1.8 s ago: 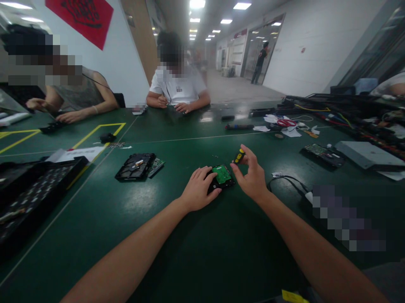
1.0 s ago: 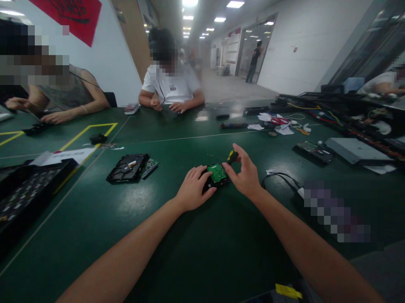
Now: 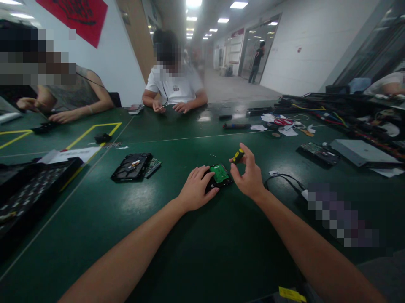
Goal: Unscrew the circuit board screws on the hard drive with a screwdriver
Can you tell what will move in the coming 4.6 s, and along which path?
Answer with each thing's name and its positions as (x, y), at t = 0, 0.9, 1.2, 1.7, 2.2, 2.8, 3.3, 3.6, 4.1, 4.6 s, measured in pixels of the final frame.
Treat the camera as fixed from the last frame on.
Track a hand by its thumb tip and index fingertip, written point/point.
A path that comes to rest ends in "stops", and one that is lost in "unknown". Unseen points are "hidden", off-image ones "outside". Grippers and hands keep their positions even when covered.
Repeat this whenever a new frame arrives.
black and yellow screwdriver: (237, 157) (235, 158) (235, 158) (235, 156) (236, 156) (235, 157) (236, 157) (241, 155) (253, 166) (290, 185)
right hand: (232, 165)/(241, 143) (230, 165)/(237, 145) (231, 165)/(238, 144) (230, 165)/(240, 143) (230, 164)/(241, 142) (229, 165)/(239, 143) (231, 164)/(241, 142) (236, 161)/(247, 141) (254, 170)/(255, 168) (286, 183)/(290, 184)

